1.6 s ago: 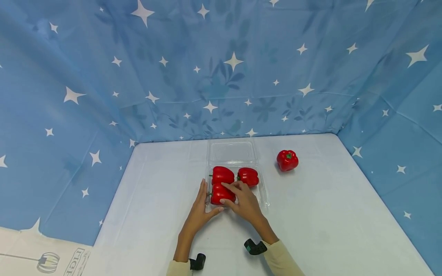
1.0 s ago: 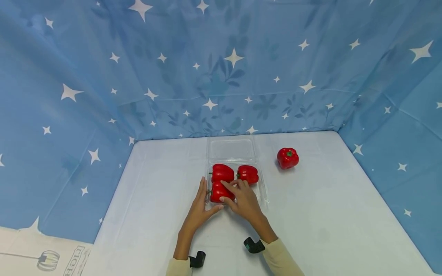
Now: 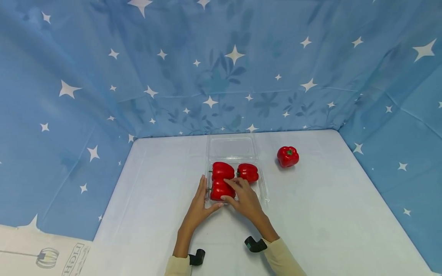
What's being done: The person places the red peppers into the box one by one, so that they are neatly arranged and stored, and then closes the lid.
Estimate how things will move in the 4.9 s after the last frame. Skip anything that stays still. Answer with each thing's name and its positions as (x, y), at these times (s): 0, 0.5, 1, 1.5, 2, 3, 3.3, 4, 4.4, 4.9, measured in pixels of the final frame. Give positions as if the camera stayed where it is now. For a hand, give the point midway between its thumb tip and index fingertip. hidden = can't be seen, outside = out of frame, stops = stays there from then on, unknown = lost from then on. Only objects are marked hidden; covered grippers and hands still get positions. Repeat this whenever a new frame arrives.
red bell pepper: (288, 156) (288, 156) (288, 156) (288, 156) (288, 156) (288, 157) (288, 157) (294, 161) (290, 163) (281, 164)
right hand: (227, 190) (228, 191) (229, 190) (253, 174) (281, 165) (294, 159) (294, 160) (299, 163) (296, 162) (287, 163)

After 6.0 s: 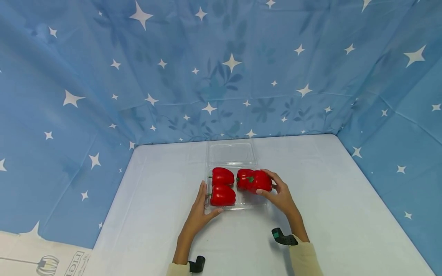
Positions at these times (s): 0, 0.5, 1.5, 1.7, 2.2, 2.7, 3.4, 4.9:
red bell pepper: (259, 182) (253, 188) (252, 193) (251, 193) stops
right hand: (263, 181) (255, 189) (252, 193) (251, 194) (249, 195) (250, 191) (253, 191) (263, 176)

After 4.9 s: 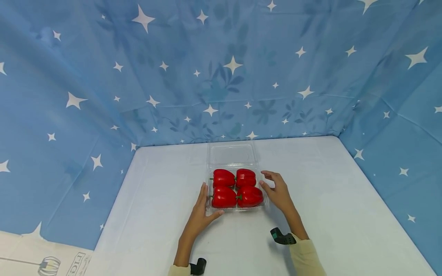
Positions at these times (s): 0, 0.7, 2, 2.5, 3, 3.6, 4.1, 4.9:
clear plastic box with hinged lid: (235, 177) (235, 177) (235, 175) (235, 172) (236, 178) (236, 185) stops
left hand: (218, 198) (218, 198) (217, 198) (217, 198) (217, 198) (204, 191) (209, 196) (210, 199)
right hand: (264, 178) (270, 165) (263, 156) (264, 157) (268, 163) (269, 168) (268, 172) (271, 179)

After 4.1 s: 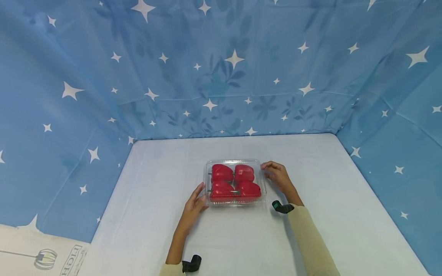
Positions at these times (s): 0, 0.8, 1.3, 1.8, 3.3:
left hand: (207, 191) (209, 194) (207, 194) (208, 195) (211, 208)
right hand: (267, 169) (270, 176) (270, 202) (267, 205) (268, 207)

